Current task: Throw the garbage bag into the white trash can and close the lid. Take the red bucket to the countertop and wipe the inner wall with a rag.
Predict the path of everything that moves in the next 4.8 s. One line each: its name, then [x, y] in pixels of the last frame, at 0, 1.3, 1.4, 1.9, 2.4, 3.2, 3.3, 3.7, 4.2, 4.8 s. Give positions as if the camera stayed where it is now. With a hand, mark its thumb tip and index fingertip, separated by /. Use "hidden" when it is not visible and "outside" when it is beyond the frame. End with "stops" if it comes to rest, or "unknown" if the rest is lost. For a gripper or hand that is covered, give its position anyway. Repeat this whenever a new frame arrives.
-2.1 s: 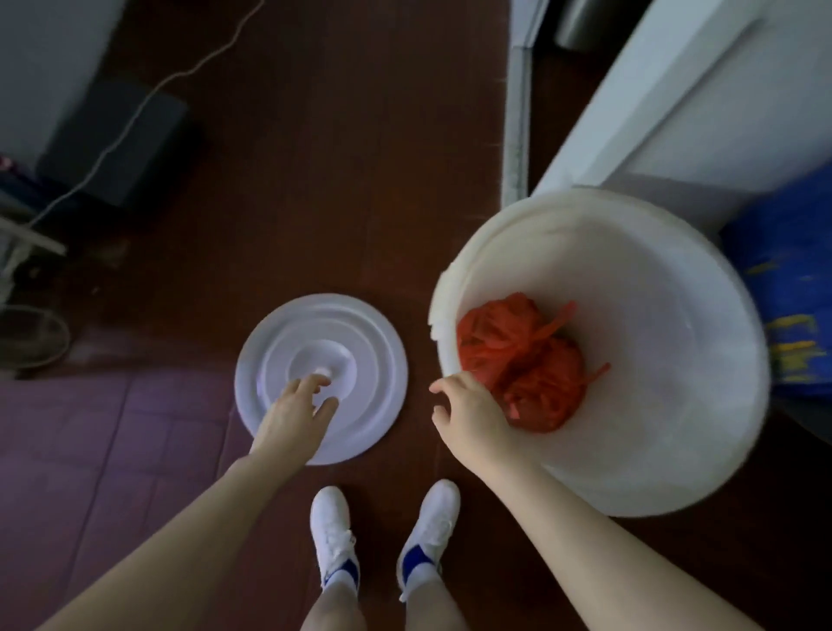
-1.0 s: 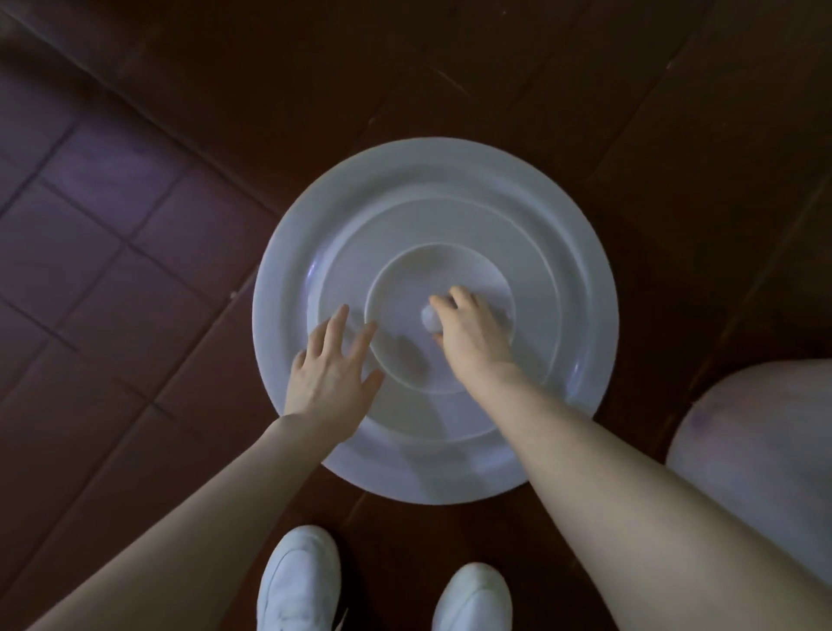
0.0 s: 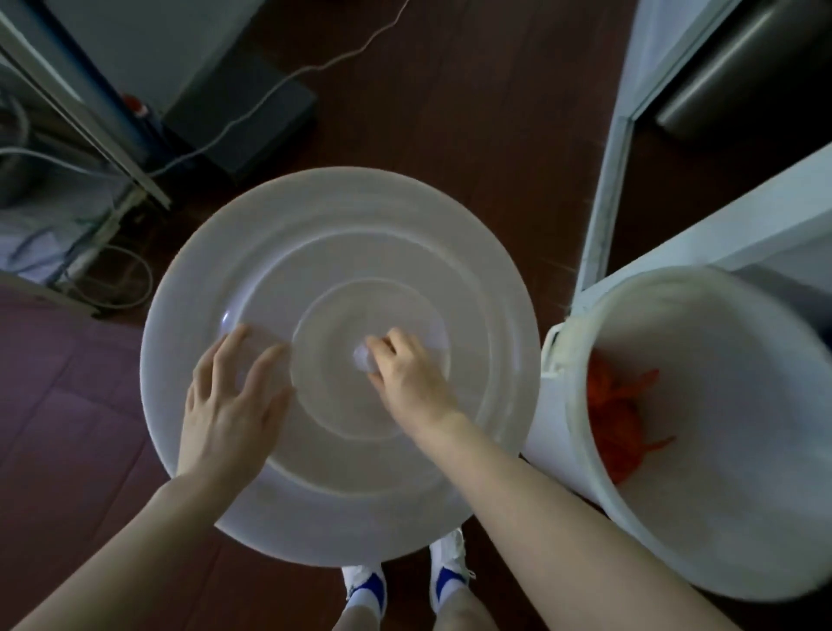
round white trash can lid: [358, 358] [798, 418] [792, 414] [777, 408] [757, 405] hidden hidden hidden hidden hidden
left hand: [287, 390]/[278, 349] [671, 406]/[687, 370] [662, 404]/[678, 367] [658, 393]/[669, 358] [470, 381]/[472, 341] outside outside unknown
right hand: [373, 365]/[369, 341] [750, 427]/[747, 409] [742, 424]/[739, 406] [730, 416]/[727, 393] [567, 355]/[563, 328] outside outside unknown

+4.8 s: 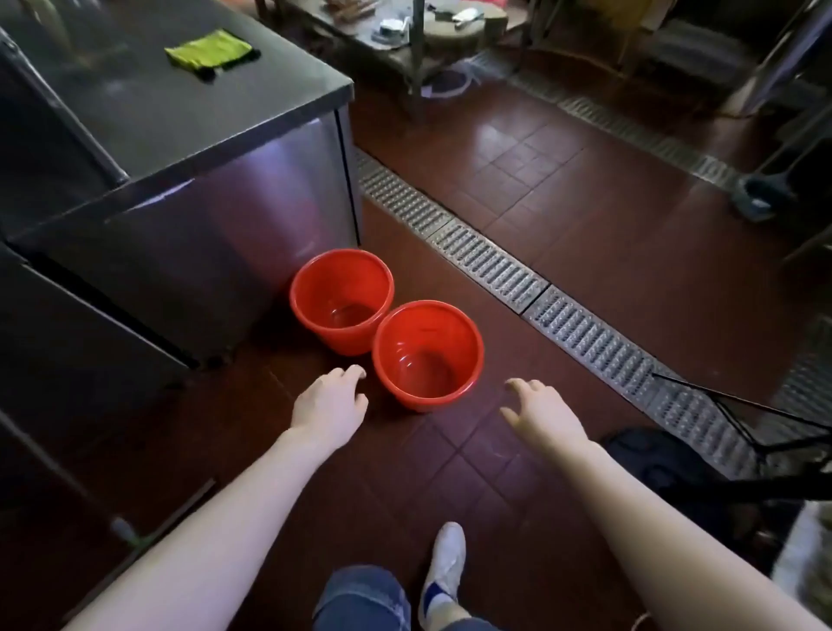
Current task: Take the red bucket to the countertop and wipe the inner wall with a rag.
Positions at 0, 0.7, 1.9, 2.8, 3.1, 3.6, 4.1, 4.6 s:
red plastic bucket: [428, 355] [428, 356] [476, 203] outside outside outside outside outside
left hand: [361, 388]/[362, 369] [378, 374]/[374, 363] [438, 210]/[433, 194] outside outside outside outside [203, 49]/[183, 56]
right hand: [501, 408]/[507, 383] [460, 371]/[468, 364] [530, 204]/[530, 190] outside outside outside outside outside

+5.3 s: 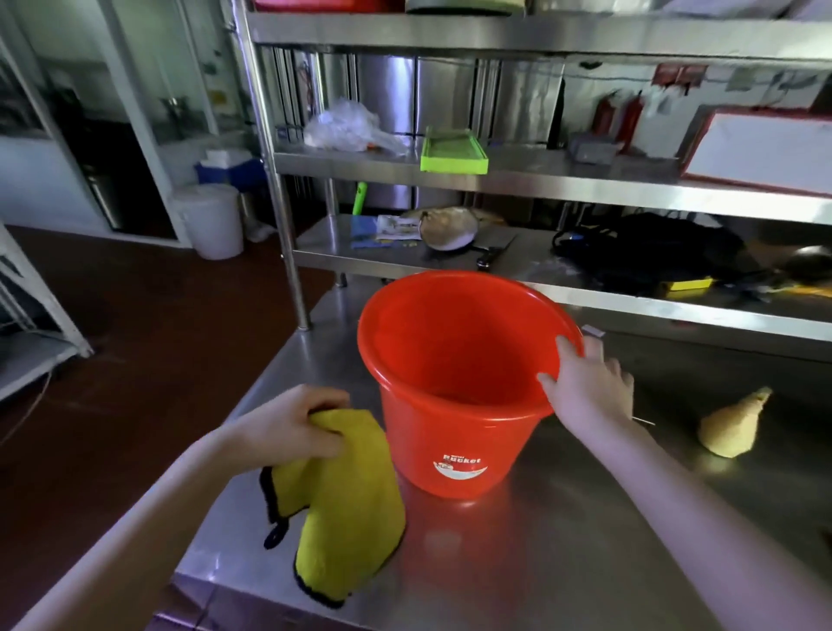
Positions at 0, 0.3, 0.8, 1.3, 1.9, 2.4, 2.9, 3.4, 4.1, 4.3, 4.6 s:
red plastic bucket: [465, 377] [487, 357] [465, 369] [463, 370] [462, 373] [482, 376] [480, 380] [481, 386] [472, 385] [477, 379] [465, 386]
yellow rag with black trim: [341, 501] [442, 468] [486, 433] [551, 429] [537, 426] [561, 442] [558, 409] [570, 419] [566, 414] [545, 437] [562, 428]
left hand: [337, 449]/[333, 437] [413, 384]/[420, 360] [409, 404]/[411, 381] [413, 398]/[417, 385] [414, 398]/[416, 378] [437, 426]/[441, 408] [427, 402]/[430, 392] [407, 402]/[412, 382] [416, 417]/[410, 392] [440, 437]/[431, 414] [462, 445]/[441, 423]
right hand: [540, 368]/[560, 337] [416, 407]/[418, 401] [496, 392]/[495, 400] [538, 378]/[548, 401] [510, 392]/[524, 416] [487, 399]/[493, 434] [570, 376]/[568, 406] [564, 381]/[566, 404] [569, 382]/[570, 407] [518, 409]/[519, 437] [551, 392]/[558, 415]

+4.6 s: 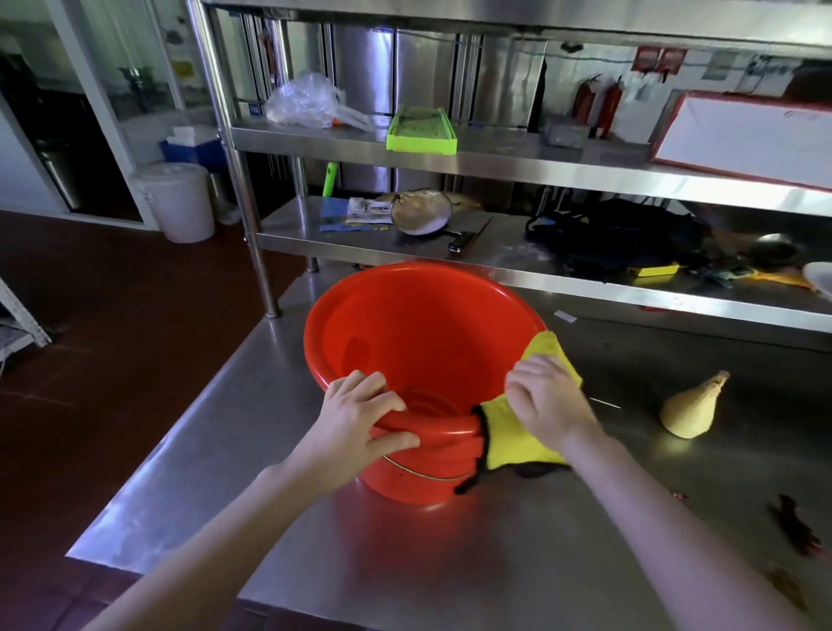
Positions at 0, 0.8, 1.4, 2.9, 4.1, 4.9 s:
red plastic bucket: [424, 375] [433, 378] [432, 375] [449, 364] [433, 364] [385, 385]
yellow rag with black trim: [523, 416] [537, 394] [532, 405] [530, 429] [522, 394] [481, 462]
left hand: [420, 435]/[400, 413] [390, 425]/[372, 403] [430, 435]/[404, 422] [408, 436]/[419, 410] [427, 418]/[410, 407] [276, 452]/[257, 401]
right hand: [513, 380]/[519, 403] [536, 365]/[538, 398] [529, 373]/[532, 401] [458, 397]/[463, 433] [514, 374]/[515, 401] [384, 493]/[416, 507]

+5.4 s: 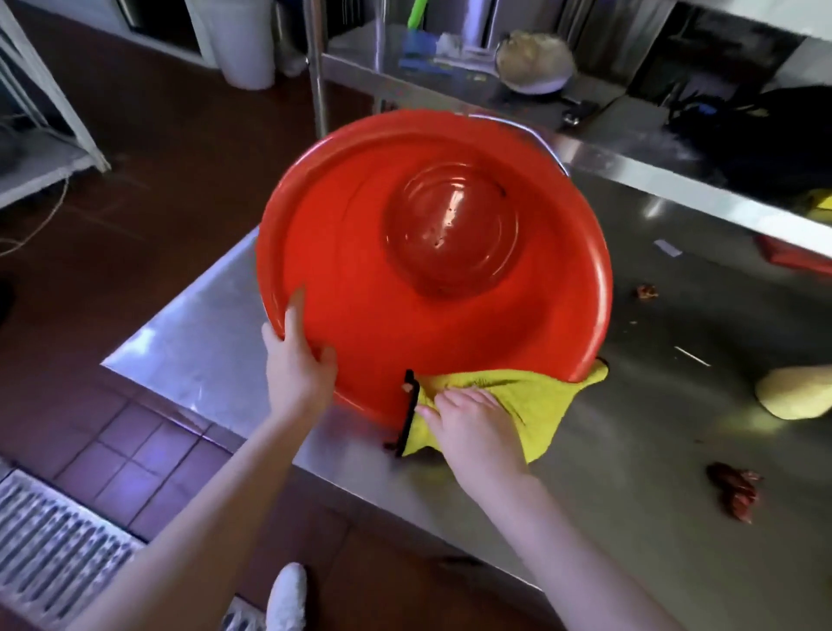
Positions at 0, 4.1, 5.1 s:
red plastic bucket: [435, 267] [406, 220] [413, 222]
yellow rag with black trim: [501, 407] [438, 299] [454, 305]
left hand: [318, 349]/[294, 280] [338, 287]/[323, 265] [326, 299]/[311, 269]
right hand: [417, 405]/[435, 406] [414, 268]/[421, 250] [417, 269]/[431, 251]

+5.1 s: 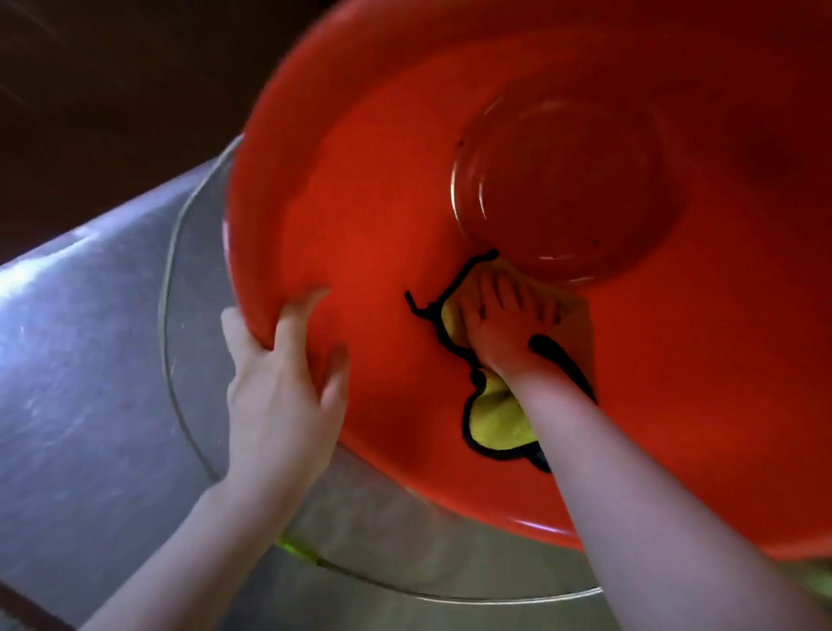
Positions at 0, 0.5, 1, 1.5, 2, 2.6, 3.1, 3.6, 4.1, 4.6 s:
red plastic bucket: [553, 254] [537, 255] [540, 259] [530, 265] [541, 241] [541, 206] [509, 232] [489, 200] [573, 201] [591, 218]
yellow rag with black trim: [510, 364] [448, 387] [416, 426] [414, 462] [456, 338] [517, 333] [386, 393] [354, 369] [433, 363] [473, 331]
left hand: [340, 346]/[326, 284] [346, 377]/[321, 322] [339, 373]/[318, 324] [330, 367]/[313, 323] [329, 362]/[285, 288] [288, 284]/[284, 201] [271, 338]/[268, 282] [285, 332]/[252, 261] [337, 350]/[306, 268] [409, 366]/[372, 277]
right hand: [470, 298]/[489, 272] [417, 302]/[446, 276] [361, 347]/[392, 298] [352, 382]/[383, 319] [430, 256]/[450, 235] [467, 282]/[483, 258] [317, 332]/[347, 275] [308, 291]/[340, 234] [391, 291]/[408, 255] [447, 258]/[463, 240]

